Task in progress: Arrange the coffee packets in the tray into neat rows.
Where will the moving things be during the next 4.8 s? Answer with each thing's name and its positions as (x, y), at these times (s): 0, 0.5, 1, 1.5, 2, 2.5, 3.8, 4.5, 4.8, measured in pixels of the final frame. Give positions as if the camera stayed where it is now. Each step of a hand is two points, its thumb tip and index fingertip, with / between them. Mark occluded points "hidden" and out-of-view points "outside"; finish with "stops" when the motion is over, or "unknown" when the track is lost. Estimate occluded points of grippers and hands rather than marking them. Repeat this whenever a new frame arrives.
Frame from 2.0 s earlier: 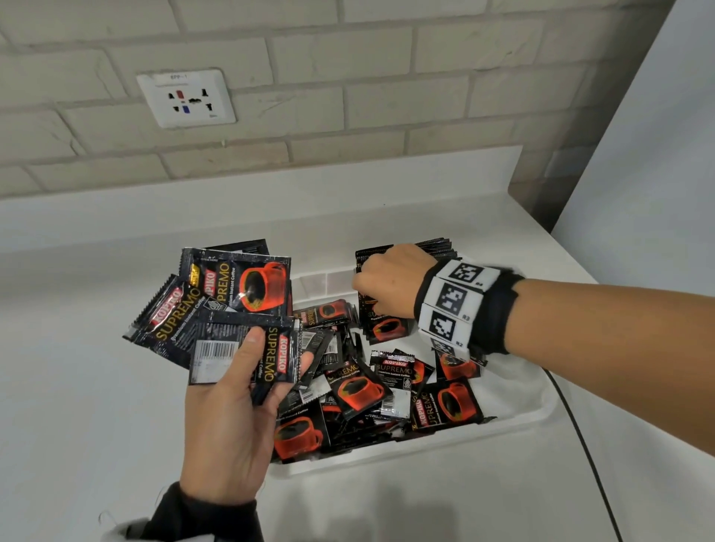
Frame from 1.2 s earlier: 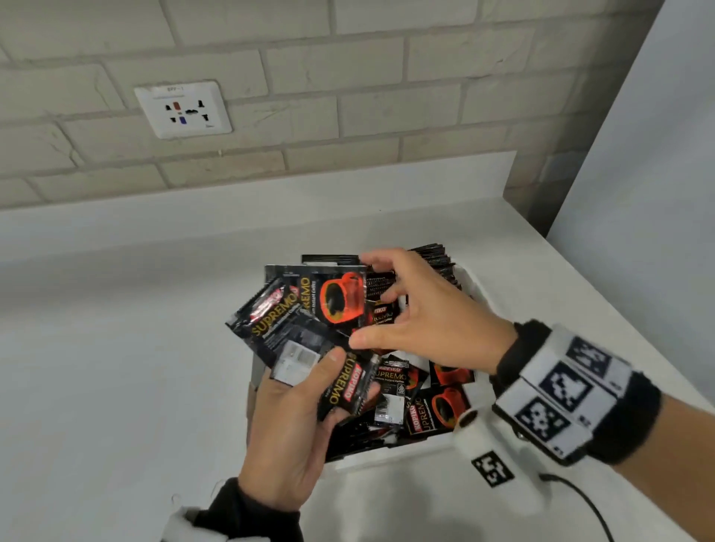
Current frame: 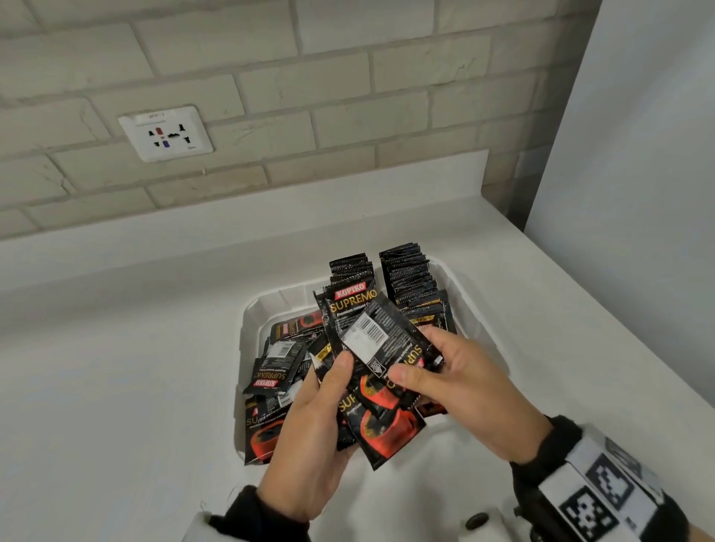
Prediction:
handful of black coffee packets: (360, 374) (344, 365) (280, 355) (255, 350) (269, 349) (268, 349) (317, 370) (277, 368) (275, 365)
black Kopiko coffee packet: (389, 341) (440, 312) (414, 300) (364, 305) (366, 317) (359, 316) (354, 330) hidden hidden
black Kopiko coffee packet: (350, 304) (337, 320) (271, 311) (243, 309) (261, 307) (259, 307) (382, 279) (361, 325) (354, 322)
left hand: (354, 356)/(368, 334) (330, 351)/(342, 330) (265, 343)/(283, 334) (240, 341)/(260, 338) (254, 337)/(270, 335) (251, 339)/(269, 331) (305, 351)/(316, 328) (258, 350)/(274, 330) (257, 345)/(269, 326)
right hand: (382, 368)/(379, 346) (442, 326)/(433, 304) (441, 312)/(424, 298) (355, 286)/(349, 282) (356, 300)/(354, 288) (346, 305)/(357, 295) (390, 243)/(376, 253) (351, 312)/(367, 300) (347, 301)/(357, 305)

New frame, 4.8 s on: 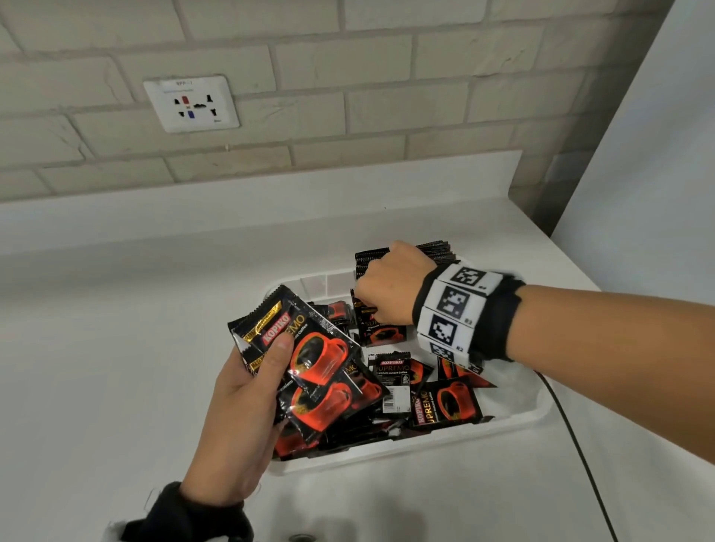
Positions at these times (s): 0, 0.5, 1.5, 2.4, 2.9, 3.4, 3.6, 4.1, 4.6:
handful of black coffee packets: (307, 360) (320, 355) (326, 335) (346, 376) (383, 417) (375, 404) (373, 405) (369, 404) (280, 372)
small stack of black coffee packets: hidden hidden (375, 375) (427, 361) (393, 374) (402, 398) (399, 402) (397, 405) (390, 309)
left hand: (293, 337)/(300, 317) (311, 333)/(324, 312) (350, 322)/(343, 302) (351, 357)/(310, 300) (417, 396)/(422, 362) (414, 401)/(412, 373) (406, 394)/(400, 364) (401, 396)/(400, 373) (288, 372)/(289, 351)
right hand: (374, 296)/(387, 302) (351, 277)/(350, 263) (378, 379)/(390, 380) (432, 362)/(416, 337) (394, 381)/(392, 339) (401, 376)/(369, 336) (399, 389)/(366, 329) (375, 375)/(356, 359) (380, 289)/(369, 274)

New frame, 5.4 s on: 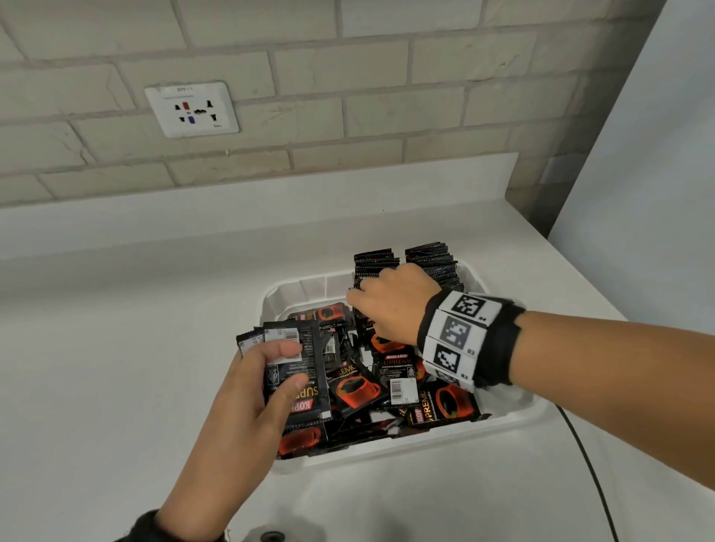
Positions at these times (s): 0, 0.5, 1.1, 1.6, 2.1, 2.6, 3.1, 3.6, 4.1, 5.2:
handful of black coffee packets: (293, 369) (288, 380) (352, 365) (369, 381) (370, 384) (352, 401) (397, 381) (390, 366) (345, 373) (290, 350)
small stack of black coffee packets: hidden hidden hidden hidden hidden (467, 331) (435, 374) (428, 362) (430, 342) (381, 293)
left hand: (300, 372)/(304, 351) (296, 381)/(298, 360) (377, 373)/(300, 290) (356, 374)/(298, 297) (375, 389)/(358, 329) (354, 380)/(331, 317) (415, 363)/(433, 360) (408, 360)/(414, 339) (358, 354)/(369, 334) (314, 332)/(313, 308)
right hand: (371, 307)/(355, 297) (401, 347)/(399, 359) (363, 378)/(369, 360) (380, 396)/(374, 377) (391, 398)/(387, 362) (453, 349)/(458, 316) (436, 343)/(414, 349) (430, 356)/(408, 300) (435, 354)/(427, 317) (370, 278)/(370, 259)

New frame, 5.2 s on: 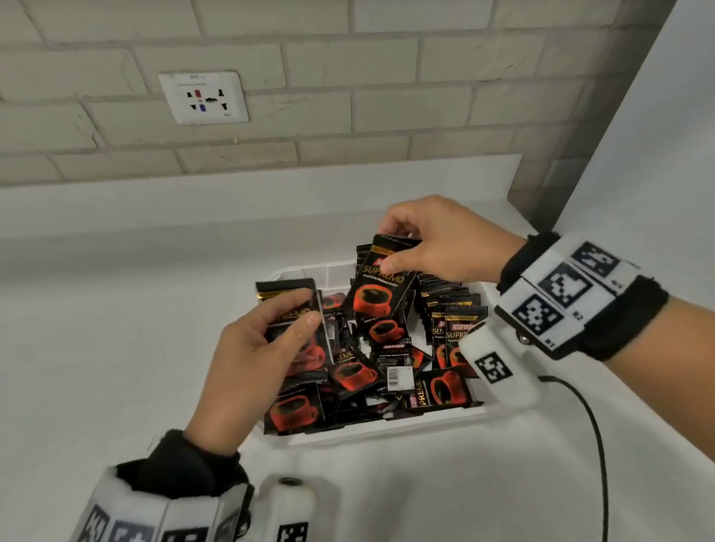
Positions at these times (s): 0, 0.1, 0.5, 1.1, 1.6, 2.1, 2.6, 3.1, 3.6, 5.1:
handful of black coffee packets: (293, 330) (275, 328) (283, 337) (298, 340) (299, 341) (301, 323) (302, 326) (296, 326) hidden hidden
small stack of black coffee packets: (382, 279) (392, 292) (380, 315) (391, 345) (387, 333) (387, 340) (392, 332) (385, 318) (390, 322) (392, 322)
left hand: (316, 313)/(316, 290) (297, 315)/(295, 289) (300, 328)/(303, 297) (315, 334)/(324, 306) (316, 334)/(325, 307) (312, 322)/(338, 302) (314, 323)/(335, 302) (305, 320)/(323, 300) (399, 366)/(421, 364) (342, 338)/(405, 322)
right hand: (372, 265)/(373, 246) (382, 279)/(381, 261) (377, 305)/(365, 297) (380, 338)/(379, 317) (381, 333)/(366, 307) (384, 346)/(381, 331) (388, 329)/(381, 320) (387, 310)/(378, 311) (392, 325)/(386, 310) (393, 266)/(391, 250)

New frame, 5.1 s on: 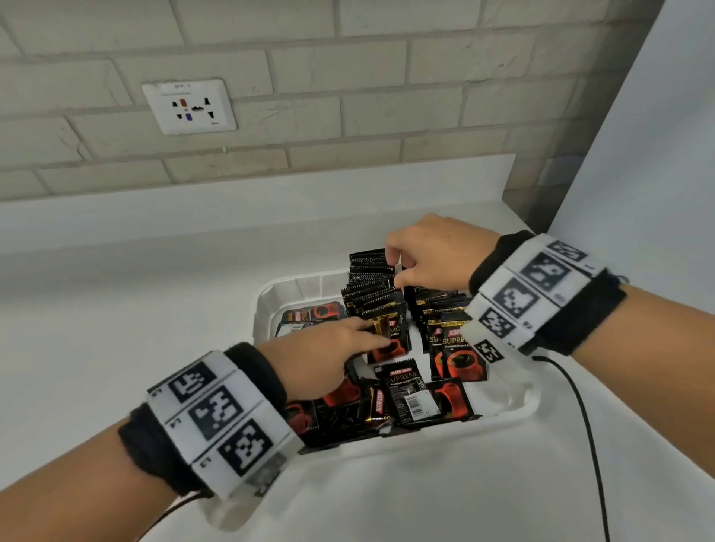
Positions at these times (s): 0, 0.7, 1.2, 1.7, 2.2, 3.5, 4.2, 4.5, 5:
handful of black coffee packets: hidden (383, 344) (382, 374) (386, 333) (397, 345) (377, 333) (383, 340) hidden hidden
black Kopiko coffee packet: hidden (455, 328) (495, 355) (471, 354) (452, 359) (382, 341) (388, 341) (392, 355) (392, 355)
left hand: (335, 352)/(400, 333) (396, 357)/(370, 283) (388, 363)/(384, 317) (391, 369)/(389, 370) (422, 350)/(432, 330) (456, 427)/(422, 404) (454, 428)/(423, 394) (441, 426)/(422, 387) (410, 388)/(404, 339)
right hand: (386, 276)/(384, 259) (424, 331)/(421, 308) (460, 359)/(430, 333) (433, 358)/(422, 340) (415, 363)/(430, 360) (385, 325)/(367, 319) (381, 338)/(357, 304) (385, 322)/(374, 292) (448, 363)/(435, 348)

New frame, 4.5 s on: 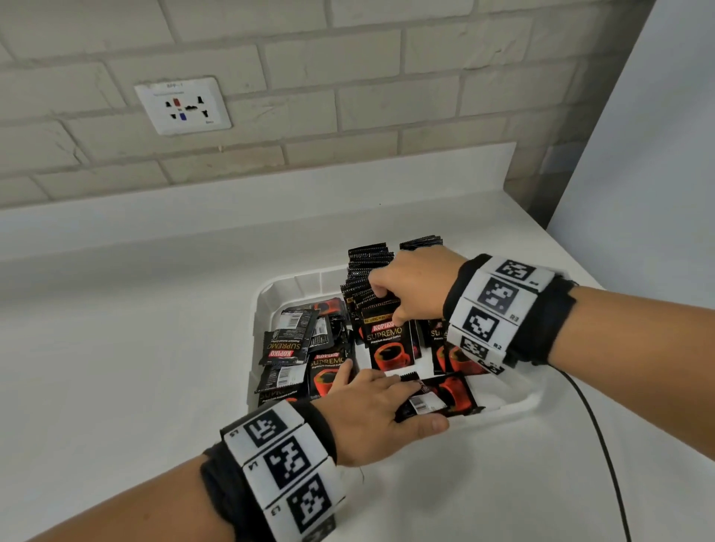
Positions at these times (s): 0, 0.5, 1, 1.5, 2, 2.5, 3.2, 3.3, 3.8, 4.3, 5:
bunch of black coffee packets: hidden (430, 413) (430, 413) (396, 413) (394, 412) (397, 414) (414, 403) (424, 401) (490, 330) (477, 381) (461, 336)
left hand: (443, 420)/(424, 381) (409, 384)/(403, 334) (340, 486)/(351, 420) (310, 449)/(339, 437) (326, 447)/(346, 441) (326, 450)/(345, 444) (315, 447)/(324, 440) (313, 448)/(323, 441) (354, 455)/(329, 378) (429, 345)/(412, 312) (391, 298)/(395, 311)
right hand: (384, 317)/(373, 287) (448, 357)/(435, 342) (411, 404)/(398, 366) (397, 461)/(381, 375) (402, 448)/(376, 377) (405, 446)/(378, 403) (386, 397)/(398, 397) (394, 388)/(417, 391) (476, 303)/(450, 288) (442, 333)/(417, 315) (464, 394)/(421, 340)

